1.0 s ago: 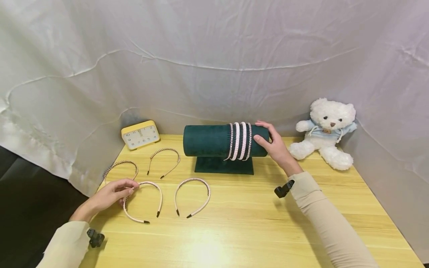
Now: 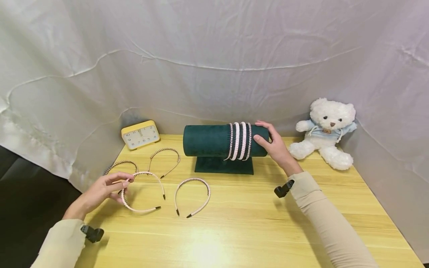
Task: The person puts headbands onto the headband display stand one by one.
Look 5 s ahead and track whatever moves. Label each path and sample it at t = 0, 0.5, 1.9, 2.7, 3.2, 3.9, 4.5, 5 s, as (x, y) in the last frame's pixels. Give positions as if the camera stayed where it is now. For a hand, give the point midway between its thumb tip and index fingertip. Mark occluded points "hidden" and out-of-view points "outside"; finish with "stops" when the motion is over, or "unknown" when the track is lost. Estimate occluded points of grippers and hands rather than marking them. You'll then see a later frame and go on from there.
pale pink headband with black tips: (143, 191) (145, 177) (169, 147) (181, 142) (185, 140) (188, 140) stops
left hand: (132, 181) (135, 168) (165, 137) (180, 131) (185, 129) (191, 126) (188, 128) (193, 130)

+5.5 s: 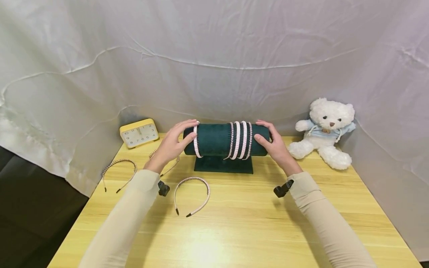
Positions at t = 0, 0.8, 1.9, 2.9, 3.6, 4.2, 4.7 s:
pale pink headband with black tips: (196, 139) (208, 139) (220, 139) stops
left hand: (198, 129) (210, 130) (224, 130) (223, 128) (223, 128) (191, 130) (175, 147)

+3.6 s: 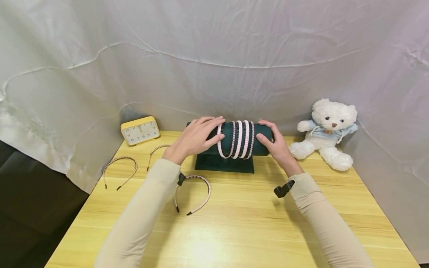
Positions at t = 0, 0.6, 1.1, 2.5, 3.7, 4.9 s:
pale pink headband with black tips: (192, 194) (192, 194) (192, 194) (192, 194) (191, 193) (183, 197)
left hand: (225, 127) (193, 128) (176, 146) (186, 179) (187, 179) (180, 181)

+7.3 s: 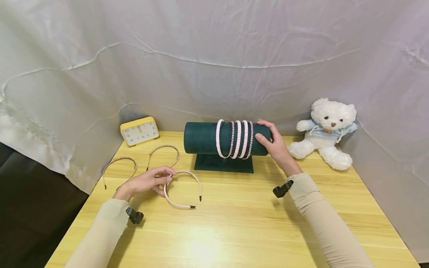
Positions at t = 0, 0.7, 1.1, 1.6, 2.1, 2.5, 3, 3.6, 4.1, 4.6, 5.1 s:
pale pink headband with black tips: (182, 189) (177, 183) (171, 167) (172, 147) (180, 139) (183, 138) (185, 138) (188, 138) (188, 138) (193, 138) (197, 138)
left hand: (174, 179) (169, 172) (165, 155) (167, 137) (178, 129) (183, 126) (186, 125) (189, 124) (190, 125) (196, 126) (200, 127)

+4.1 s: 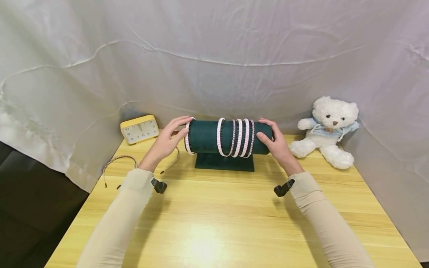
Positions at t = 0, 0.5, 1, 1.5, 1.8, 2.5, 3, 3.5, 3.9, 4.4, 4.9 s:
pale pink headband with black tips: (189, 136) (193, 136) (197, 136) (202, 137) (207, 137) (213, 137) stops
left hand: (191, 124) (197, 125) (201, 126) (204, 128) (210, 127) (215, 127) (205, 119) (179, 123) (164, 133) (158, 145) (159, 150)

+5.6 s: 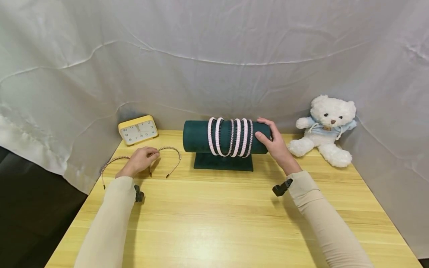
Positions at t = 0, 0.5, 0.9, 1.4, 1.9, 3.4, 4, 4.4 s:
thin beaded headband: (166, 161) (166, 162) (167, 164) (169, 163) (171, 166) stops

